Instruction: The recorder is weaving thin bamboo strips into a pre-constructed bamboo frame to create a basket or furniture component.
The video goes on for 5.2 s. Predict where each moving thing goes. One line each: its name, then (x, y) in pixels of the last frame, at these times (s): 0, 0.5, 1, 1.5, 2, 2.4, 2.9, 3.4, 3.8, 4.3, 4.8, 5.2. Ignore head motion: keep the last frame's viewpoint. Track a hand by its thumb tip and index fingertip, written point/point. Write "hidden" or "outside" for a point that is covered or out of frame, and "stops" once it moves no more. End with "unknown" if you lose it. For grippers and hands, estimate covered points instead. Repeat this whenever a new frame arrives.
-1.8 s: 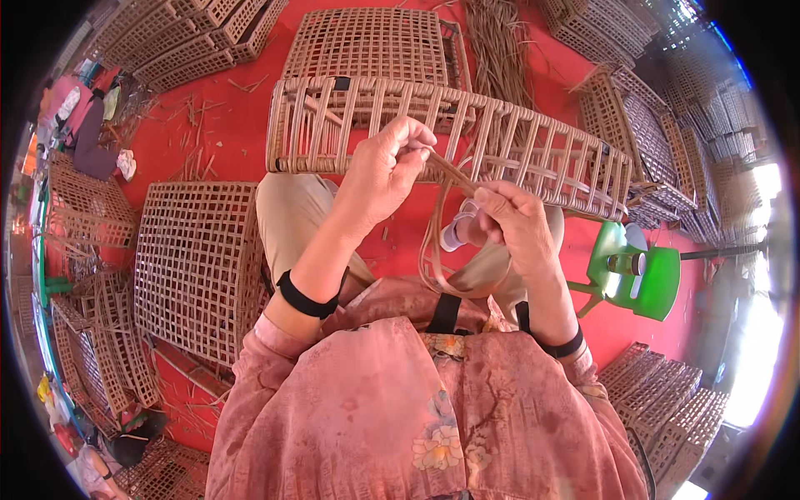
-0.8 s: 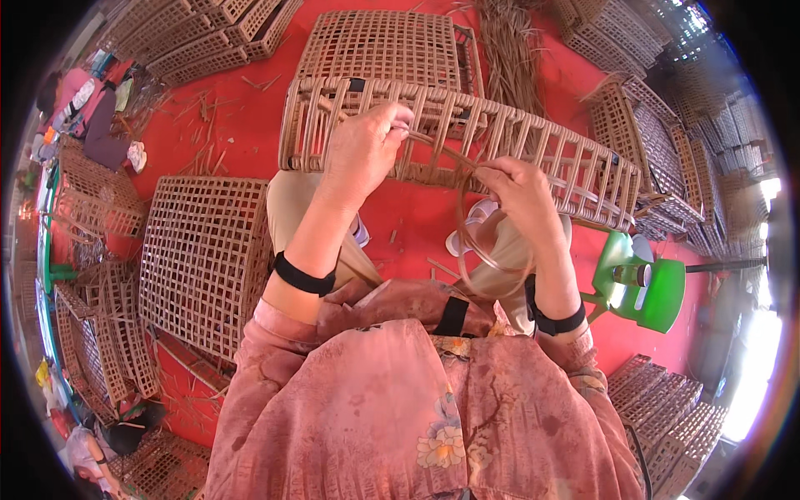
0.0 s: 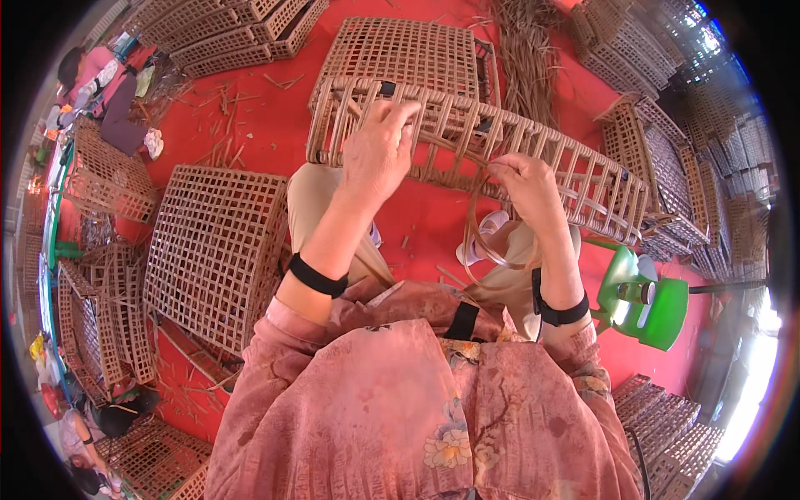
bunch of thin bamboo strips: (475, 200) (482, 187) (482, 179) (481, 177) (483, 170) (461, 154) (443, 143) (458, 147) (456, 145) (453, 144) (443, 146) (352, 140)
left hand: (404, 131)/(414, 106) (381, 125)/(391, 113) (358, 127)/(368, 108) (340, 126)/(347, 108) (331, 128)/(338, 116) (313, 115)/(313, 110) (323, 124)/(309, 105) (327, 128)/(319, 107) (324, 127)/(315, 104) (319, 125)/(324, 112) (253, 118)/(252, 115) (146, 158)/(146, 160)
right hand: (494, 163)/(492, 166) (504, 179)/(503, 183) (496, 162)/(494, 163) (494, 175)/(497, 172) (501, 168)/(500, 164) (459, 139)/(469, 115) (353, 100)/(357, 109) (360, 114)/(372, 123) (361, 113)/(366, 123) (323, 113)/(342, 121) (334, 212)/(334, 191) (464, 226)/(468, 222)

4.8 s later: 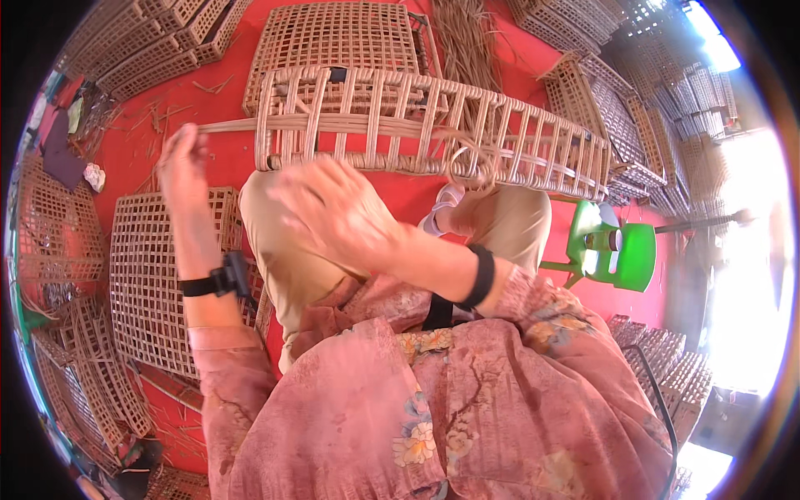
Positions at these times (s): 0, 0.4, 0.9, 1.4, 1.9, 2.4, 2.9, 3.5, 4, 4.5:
woven rectangular basket frame: (438, 127) (438, 127) (438, 127) (428, 123) (421, 120) stops
bunch of thin bamboo strips: (394, 127) (292, 135) (295, 133) (359, 126) (366, 132) (332, 134) (337, 134) (321, 130) (319, 129) (302, 128)
left hand: (187, 132)/(186, 129) (85, 202)/(86, 203) (184, 125)/(186, 114) (343, 133)/(347, 118) (349, 145)/(351, 130) (250, 137)/(246, 136) (252, 132)/(244, 138) (253, 132)/(250, 132) (254, 131)/(247, 129) (251, 132)/(248, 126)
right hand: (296, 222)/(292, 199) (436, 210)/(439, 206) (405, 133)/(403, 116) (399, 136)/(407, 122) (405, 152)/(405, 140) (395, 183)/(395, 146) (430, 140)/(433, 133) (402, 135)/(405, 126) (405, 116)/(406, 111) (355, 121)/(348, 110)

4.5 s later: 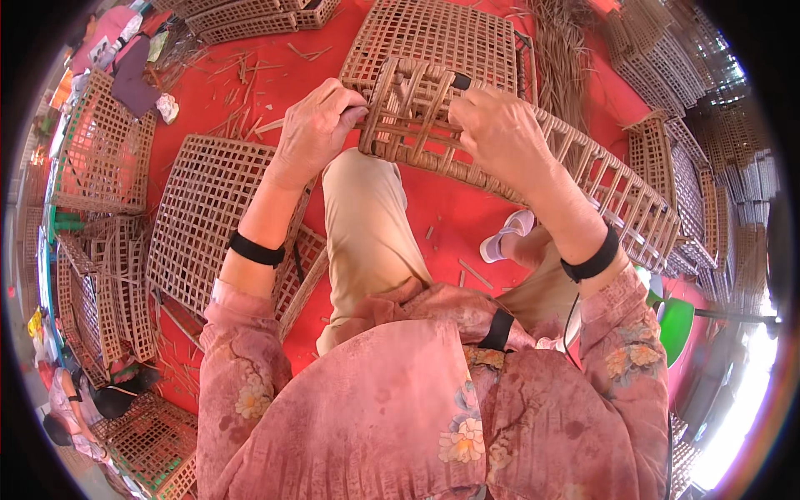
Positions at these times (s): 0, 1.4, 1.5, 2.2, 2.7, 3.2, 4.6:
woven rectangular basket frame: (528, 150) (528, 151) (528, 151) (520, 146) (509, 140) (553, 142) (603, 159)
bunch of thin bamboo strips: (412, 122) (426, 96) (425, 97) (327, 117) (383, 112) (533, 82) (562, 145)
left hand: (360, 110)/(358, 103) (350, 102)/(353, 94) (350, 103)/(353, 95) (370, 109)/(356, 127) (407, 86)/(408, 103) (501, 82)/(493, 110) (447, 144)/(436, 148)
right hand: (465, 131)/(462, 118) (438, 118)/(455, 124) (438, 120)/(455, 125) (414, 177)/(416, 168) (416, 151)/(396, 125) (598, 144)/(621, 110) (739, 256)/(747, 259)

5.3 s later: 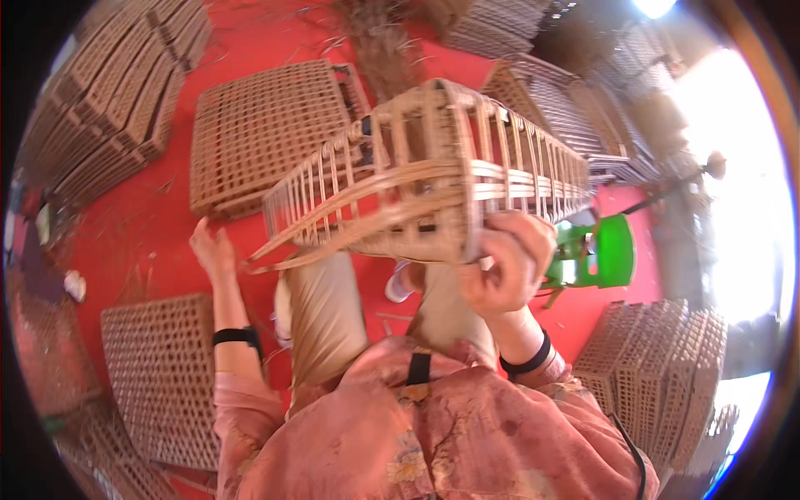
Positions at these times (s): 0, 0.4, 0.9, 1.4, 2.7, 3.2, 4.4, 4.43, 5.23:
woven rectangular basket frame: (438, 169) (376, 207) (377, 206) (370, 207) (350, 214) (347, 215) (341, 215) (343, 211) (366, 210)
bunch of thin bamboo strips: (375, 200) (242, 235) (211, 236) (218, 246) (263, 246) (263, 246) (257, 252) (257, 252) (316, 233)
left hand: (217, 228)/(204, 219) (229, 295)/(210, 276) (215, 253)/(195, 239) (224, 283)/(208, 246) (251, 273)/(234, 249) (249, 274)/(236, 256) (248, 274)/(238, 255) (249, 273)/(236, 252) (312, 270)/(312, 243)
right hand: (466, 242)/(480, 230) (263, 281)/(248, 268) (241, 268)/(226, 247) (235, 263)/(230, 249) (294, 261)/(284, 247) (291, 265)/(278, 250) (276, 271)/(260, 261) (278, 272)/(260, 260) (333, 260)/(334, 244)

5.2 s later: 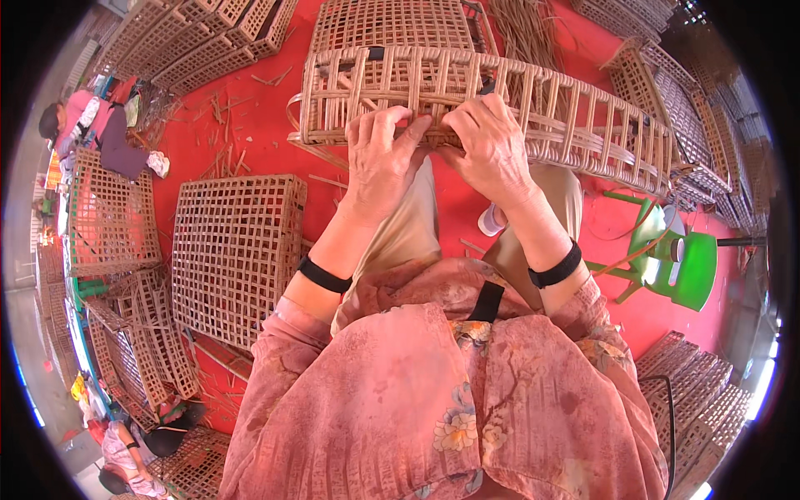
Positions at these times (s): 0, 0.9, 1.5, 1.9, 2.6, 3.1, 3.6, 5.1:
woven rectangular basket frame: (490, 106) (512, 109) (521, 111) (528, 110) (535, 113) (539, 114) (533, 125) (558, 135)
bunch of thin bamboo strips: (435, 119) (471, 128) (469, 135) (505, 137) (530, 146) (549, 154) (544, 168) (624, 192)
left hand: (421, 152)/(430, 122) (443, 151)/(456, 125) (437, 155)/(455, 129) (473, 153)/(494, 133) (472, 152)/(490, 136) (517, 161)/(541, 145) (493, 171)/(520, 150) (556, 188)/(566, 167)
right hand: (446, 147)/(452, 127) (494, 155)/(492, 132) (495, 157)/(492, 140) (526, 155)/(524, 139) (566, 171)/(576, 147) (563, 170)/(567, 158) (569, 197)/(580, 176) (658, 225)/(666, 218)

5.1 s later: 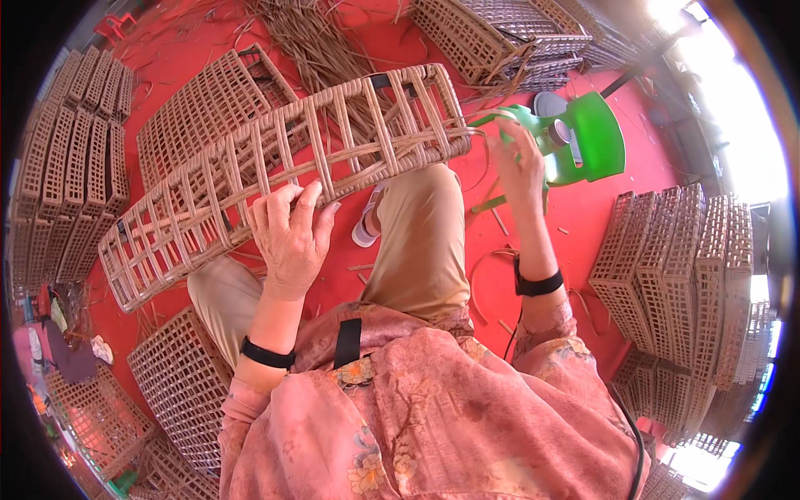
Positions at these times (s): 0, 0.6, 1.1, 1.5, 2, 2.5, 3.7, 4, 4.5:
woven rectangular basket frame: (294, 160) (288, 164) (286, 161) (282, 161) (266, 173) (261, 195) (270, 187) (278, 188) (283, 179)
bunch of thin bamboo strips: (431, 137) (435, 135) (446, 113) (422, 97) (423, 142) (426, 182) (380, 197) (383, 204) (425, 185)
left hand: (332, 206)/(318, 184) (331, 205)/(318, 182) (331, 204)/(319, 181) (329, 204)/(317, 182) (315, 213)/(306, 186) (310, 238)/(296, 207) (368, 223)/(363, 195) (372, 223)/(365, 198) (403, 208)/(416, 182)
right hand: (492, 140)/(501, 124) (485, 92)/(465, 108) (480, 94)/(479, 91) (461, 70)/(470, 63) (453, 111)/(454, 117) (474, 179)/(482, 155) (402, 209)/(399, 185) (402, 216)/(399, 202) (433, 203)/(439, 179)

